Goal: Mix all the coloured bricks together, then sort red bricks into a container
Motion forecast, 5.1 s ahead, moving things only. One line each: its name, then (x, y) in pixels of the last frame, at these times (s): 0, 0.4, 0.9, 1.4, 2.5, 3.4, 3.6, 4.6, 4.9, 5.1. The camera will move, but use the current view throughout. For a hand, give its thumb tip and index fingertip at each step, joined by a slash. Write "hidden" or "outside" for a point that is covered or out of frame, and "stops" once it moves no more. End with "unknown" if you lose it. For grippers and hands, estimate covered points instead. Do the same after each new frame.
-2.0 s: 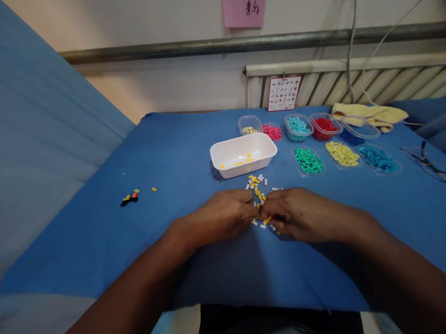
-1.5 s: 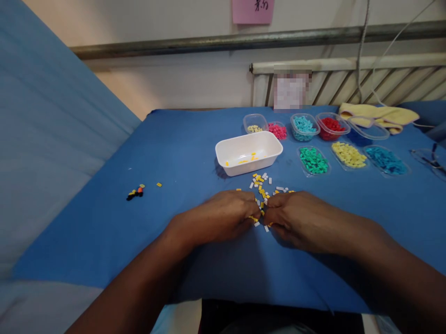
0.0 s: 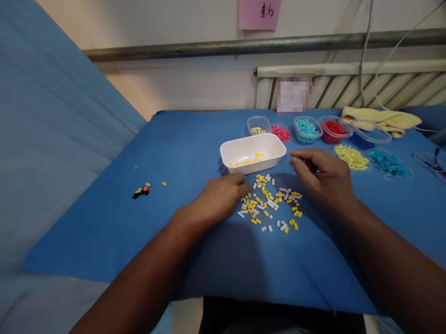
right hand: (294, 162)/(288, 157) (290, 164)/(286, 160) (289, 165)/(284, 162) (288, 166)/(282, 163) (288, 164)/(283, 162) (299, 190)/(292, 194) (299, 191)/(297, 197) (294, 184)/(291, 186) (293, 194)/(290, 200) (295, 193)/(292, 197)

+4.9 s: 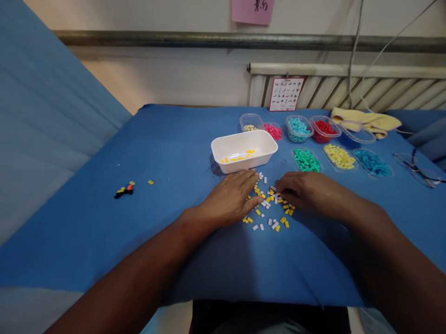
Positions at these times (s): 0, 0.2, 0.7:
left hand: (262, 200)/(260, 178) (247, 187)/(254, 177) (243, 185)/(243, 182)
right hand: (284, 194)/(281, 200) (286, 192)/(284, 197) (283, 182)/(279, 182)

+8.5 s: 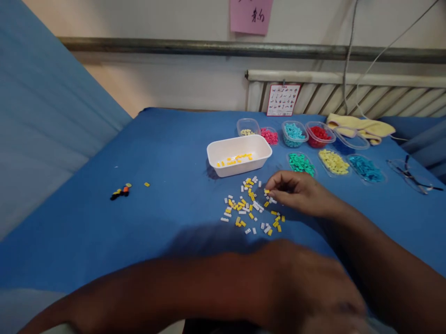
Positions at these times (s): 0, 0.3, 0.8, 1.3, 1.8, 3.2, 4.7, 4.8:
small yellow brick: (267, 191) (267, 188) (260, 192) (261, 192) (279, 172) hidden hidden hidden
small yellow brick: hidden hidden hidden hidden hidden hidden (217, 160) (216, 150)
left hand: (337, 295)/(326, 289) (265, 200)/(262, 191) (257, 195)/(259, 195) (256, 196)/(260, 196) (245, 193)/(253, 191) (228, 205)/(231, 208) (219, 164)/(218, 159) (216, 157)/(215, 150)
right hand: (267, 196)/(268, 194) (266, 192)/(267, 190) (261, 197)/(258, 195) (258, 195)/(260, 193) (277, 169)/(278, 178) (283, 189)/(276, 189) (279, 187)/(273, 187) (278, 187)/(272, 188)

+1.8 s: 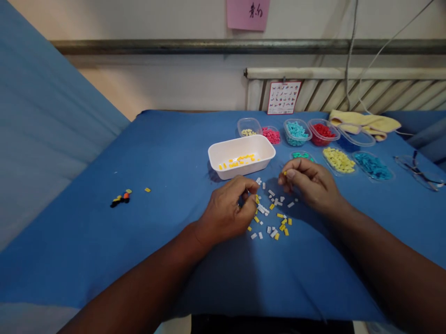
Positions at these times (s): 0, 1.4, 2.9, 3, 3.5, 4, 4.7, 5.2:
pile of yellow and white bricks: (268, 211) (268, 211) (268, 211) (268, 211) (268, 211) (265, 213) (267, 219) (259, 218)
small yellow brick: hidden hidden (220, 162) (218, 151) hidden hidden hidden hidden
left hand: (250, 196)/(258, 193) (233, 208)/(235, 211) (222, 166)/(220, 160) (218, 159)/(217, 152) (252, 196)/(259, 184) (257, 201)/(265, 189) (254, 195)/(259, 189) (244, 227)/(250, 210)
right hand: (284, 169)/(284, 178) (289, 190)/(281, 189) (284, 187)/(277, 187) (284, 187)/(277, 188) (285, 198)/(278, 198) (272, 218)/(257, 193) (286, 208)/(271, 194) (279, 226)/(268, 212)

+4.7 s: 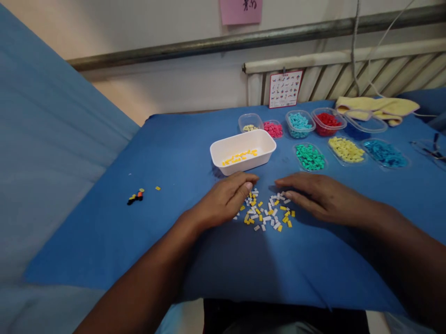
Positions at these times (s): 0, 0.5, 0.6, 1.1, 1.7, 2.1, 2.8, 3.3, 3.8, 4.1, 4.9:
white rectangular tub: (243, 152) (243, 152) (243, 152) (243, 152) (243, 152) (243, 152) (243, 152) (243, 152) (240, 150) (250, 156) (209, 150)
pile of yellow and white bricks: (266, 211) (261, 210) (261, 208) (260, 206) (259, 199) (259, 197) (263, 201) (258, 201) stops
left hand: (254, 189)/(260, 183) (247, 220)/(253, 204) (252, 214)/(257, 206) (244, 218)/(249, 201) (249, 203)/(250, 199) (260, 237)/(270, 243) (256, 190)/(262, 176) (249, 188)/(260, 177) (231, 175)/(233, 160) (232, 178)/(236, 176) (220, 171)/(220, 161)
right hand: (287, 200)/(272, 187) (281, 218)/(271, 205) (273, 211)/(265, 203) (280, 226)/(270, 197) (270, 194)/(269, 193) (286, 251)/(278, 248) (273, 193)/(259, 178) (263, 193)/(251, 173) (267, 182)/(258, 173) (290, 155)/(285, 158) (285, 160)/(279, 158)

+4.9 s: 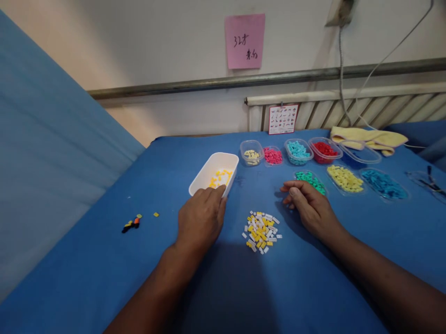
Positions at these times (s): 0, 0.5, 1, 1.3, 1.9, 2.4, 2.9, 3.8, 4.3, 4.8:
pile of yellow and white bricks: (261, 231) (261, 231) (261, 231) (261, 231) (261, 231) (261, 231) (261, 231) (260, 229) (262, 219) (267, 218)
left hand: (225, 198)/(225, 188) (237, 207)/(247, 191) (252, 228)/(243, 184) (243, 229)/(247, 188) (241, 227)/(243, 188) (241, 225)/(240, 187) (245, 223)/(249, 194) (257, 230)/(257, 230) (255, 217)/(258, 209) (258, 209)/(262, 195)
right hand: (290, 190)/(283, 186) (286, 197)/(279, 183) (284, 226)/(288, 187) (290, 219)/(295, 185) (290, 219)/(293, 187) (290, 217)/(293, 185) (286, 218)/(284, 186) (267, 256)/(262, 248) (273, 216)/(265, 213) (279, 207)/(271, 203)

